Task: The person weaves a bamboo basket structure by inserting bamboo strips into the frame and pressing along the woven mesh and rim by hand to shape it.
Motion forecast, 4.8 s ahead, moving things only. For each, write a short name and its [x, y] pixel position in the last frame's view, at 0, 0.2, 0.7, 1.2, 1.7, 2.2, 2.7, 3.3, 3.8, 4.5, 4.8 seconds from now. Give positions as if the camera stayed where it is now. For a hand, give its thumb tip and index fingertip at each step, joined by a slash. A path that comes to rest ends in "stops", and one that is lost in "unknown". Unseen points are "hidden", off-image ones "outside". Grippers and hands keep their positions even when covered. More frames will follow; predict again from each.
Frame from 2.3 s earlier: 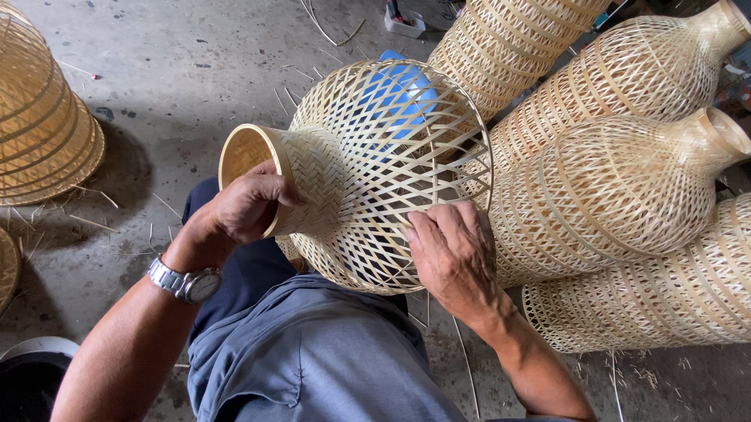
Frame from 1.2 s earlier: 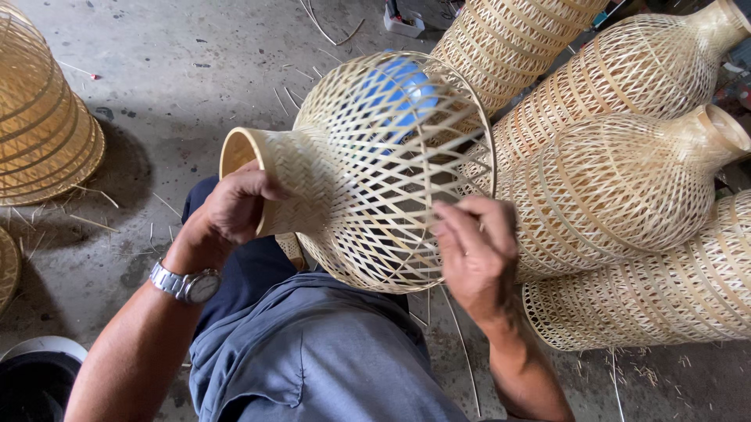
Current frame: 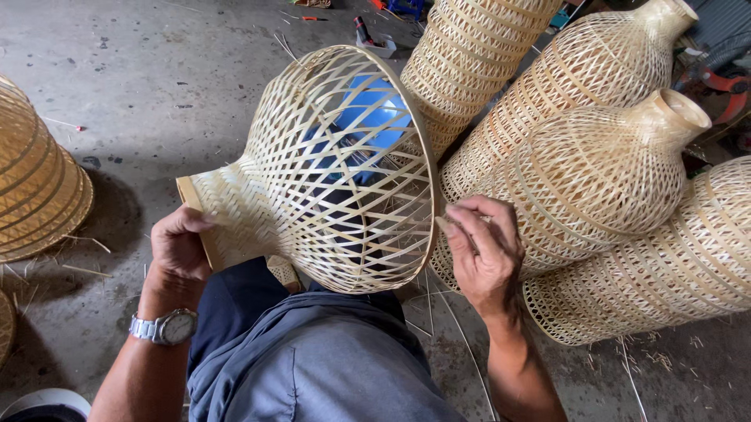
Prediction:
woven bamboo lampshade basket: [326, 178] [331, 177] [333, 180] [327, 172] [320, 170] [323, 169] [320, 169] [318, 168] [317, 161] [307, 139] [311, 141]
left hand: [203, 222]/[231, 190] [202, 220]/[227, 190] [206, 223]/[230, 193] [203, 227]/[230, 187] [206, 228]/[231, 187] [195, 220]/[222, 183] [196, 214]/[225, 175] [222, 190]/[235, 176] [219, 180]/[223, 167] [225, 188]/[217, 174] [228, 189]/[221, 177]
right hand: [443, 219]/[451, 205] [418, 231]/[426, 222] [406, 243]/[413, 228] [400, 239]/[410, 229] [398, 237]/[408, 230] [437, 205]/[448, 178] [404, 225]/[442, 157] [377, 220]/[433, 155] [375, 229]/[430, 167] [378, 194]/[381, 180] [386, 198]/[380, 186]

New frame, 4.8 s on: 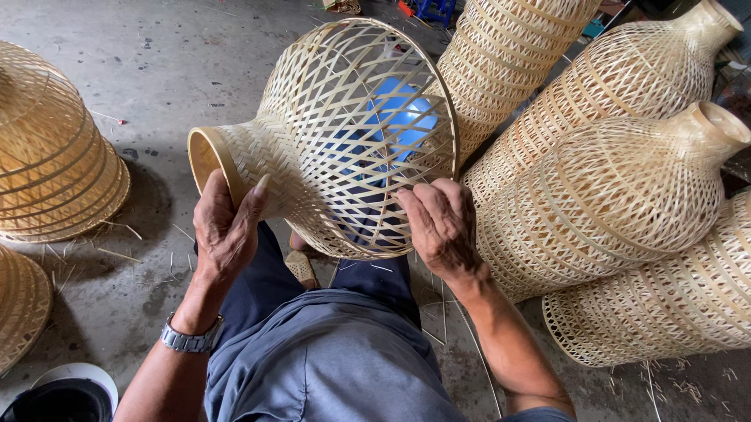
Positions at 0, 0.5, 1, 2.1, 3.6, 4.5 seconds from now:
woven bamboo lampshade basket: [340, 144] [346, 126] [324, 130] [328, 137] [348, 177] [342, 186]
left hand: [261, 187]/[255, 175] [271, 195]/[251, 186] [238, 169]/[241, 165] [243, 187]/[242, 184] [260, 200]/[255, 190] [246, 190]/[244, 185]
right hand: [409, 201]/[404, 190] [462, 178]/[456, 154] [430, 197]/[451, 164] [399, 200]/[414, 162] [419, 205]/[418, 166] [414, 234]/[417, 188]

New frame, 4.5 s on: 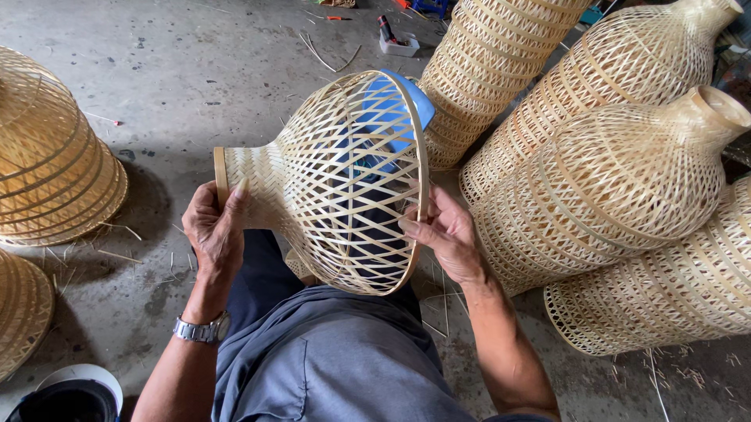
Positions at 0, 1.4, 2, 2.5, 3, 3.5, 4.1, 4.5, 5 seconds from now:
woven bamboo lampshade basket: [336, 183] [344, 188] [349, 190] [349, 156] [347, 151] [331, 149] [331, 146] [340, 115] [324, 135]
left hand: [241, 190]/[239, 185] [250, 192]/[248, 184] [254, 192]/[251, 185] [249, 161]/[244, 168] [240, 149]/[242, 149] [225, 145]/[227, 151] [226, 148]/[227, 148] [224, 149]/[216, 146] [220, 138]/[221, 149]
right hand: [409, 229]/[412, 183] [417, 247]/[416, 197] [421, 250]/[417, 201] [413, 253]/[417, 196] [411, 256]/[416, 202] [415, 261]/[411, 208] [405, 235]/[408, 202] [426, 212]/[425, 189] [404, 222]/[404, 196]

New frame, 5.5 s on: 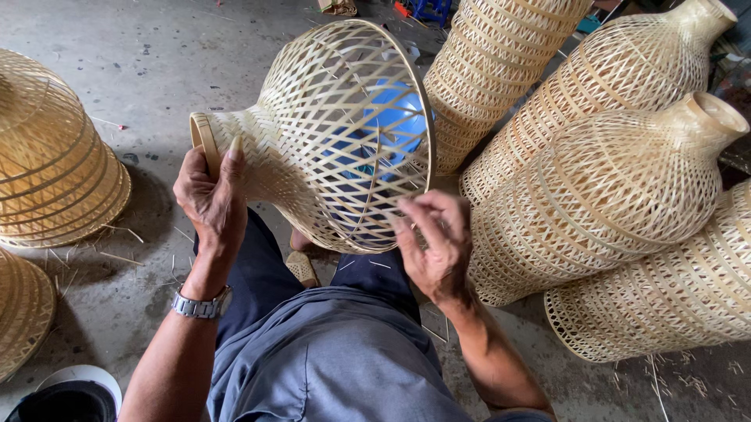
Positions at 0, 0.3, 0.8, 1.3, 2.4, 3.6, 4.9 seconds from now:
woven bamboo lampshade basket: [329, 138] [338, 126] [348, 137] [341, 146] [346, 163] [354, 176] [345, 172]
left hand: [234, 148]/[233, 157] [237, 152]/[226, 154] [247, 160]/[234, 156] [264, 157]/[247, 163] [268, 162]/[252, 158] [257, 173]/[245, 176] [245, 183]/[233, 177]
right hand: [387, 222]/[397, 204] [437, 188]/[474, 139] [432, 189]/[444, 145] [402, 209]/[405, 199] [407, 211]/[409, 193] [431, 207]/[409, 172] [448, 204]/[412, 184]

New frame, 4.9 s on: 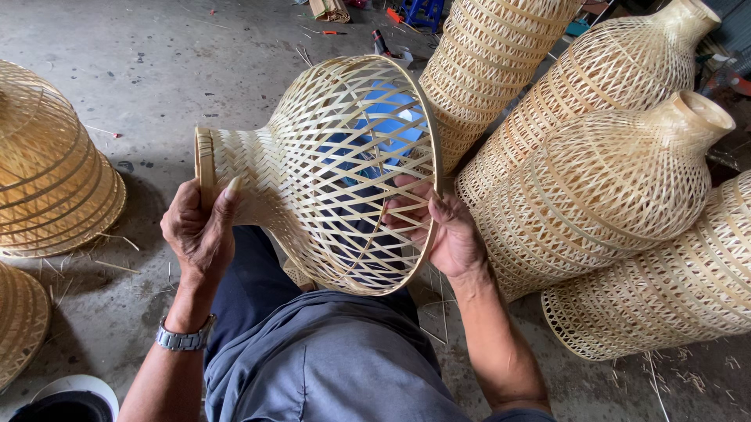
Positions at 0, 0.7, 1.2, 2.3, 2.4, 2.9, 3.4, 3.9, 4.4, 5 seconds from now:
woven bamboo lampshade basket: [333, 173] [330, 174] [335, 180] [318, 167] [315, 165] [315, 170] [317, 171] [315, 170] [336, 140] [333, 159]
left hand: [233, 187]/[221, 182] [226, 193]/[219, 186] [232, 192]/[223, 184] [243, 175]/[220, 189] [244, 175]/[218, 193] [244, 176]/[220, 195] [252, 178]/[230, 189] [250, 178]/[227, 186] [248, 186]/[224, 179] [237, 159]/[236, 159]
right hand: [436, 202]/[401, 183] [433, 210]/[395, 188] [428, 215]/[409, 195] [369, 213]/[367, 199] [377, 208]/[370, 195] [373, 212]/[368, 199] [352, 222]/[344, 209] [353, 225]/[345, 209] [454, 172]/[455, 140] [411, 194]/[428, 151]

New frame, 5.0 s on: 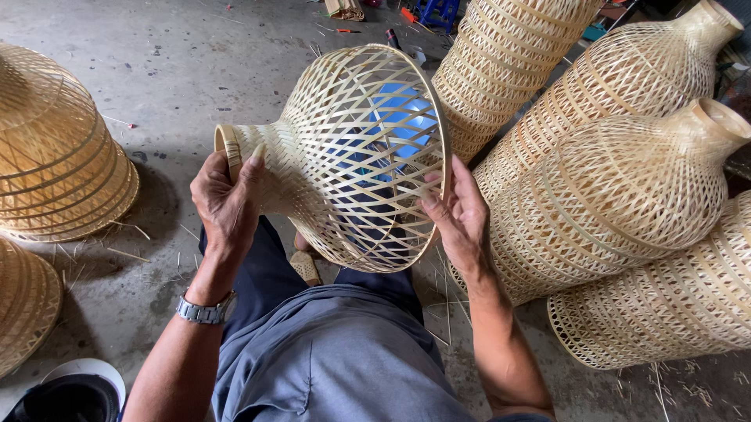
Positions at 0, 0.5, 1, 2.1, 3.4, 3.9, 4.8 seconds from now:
woven bamboo lampshade basket: [350, 159] [345, 159] [341, 157] [352, 183] [322, 199] [303, 234] [295, 233]
left hand: [256, 156]/[255, 156] [258, 155]/[254, 159] [247, 156]/[245, 157] [262, 155]/[258, 165] outside/[377, 336] [282, 299]/[281, 242] [289, 304]/[299, 263]
right hand: [427, 197]/[444, 155] [401, 211]/[452, 157] [403, 223]/[419, 170] [384, 233]/[454, 173] [422, 222]/[410, 209] [364, 370]/[359, 293] [336, 386]/[317, 284]

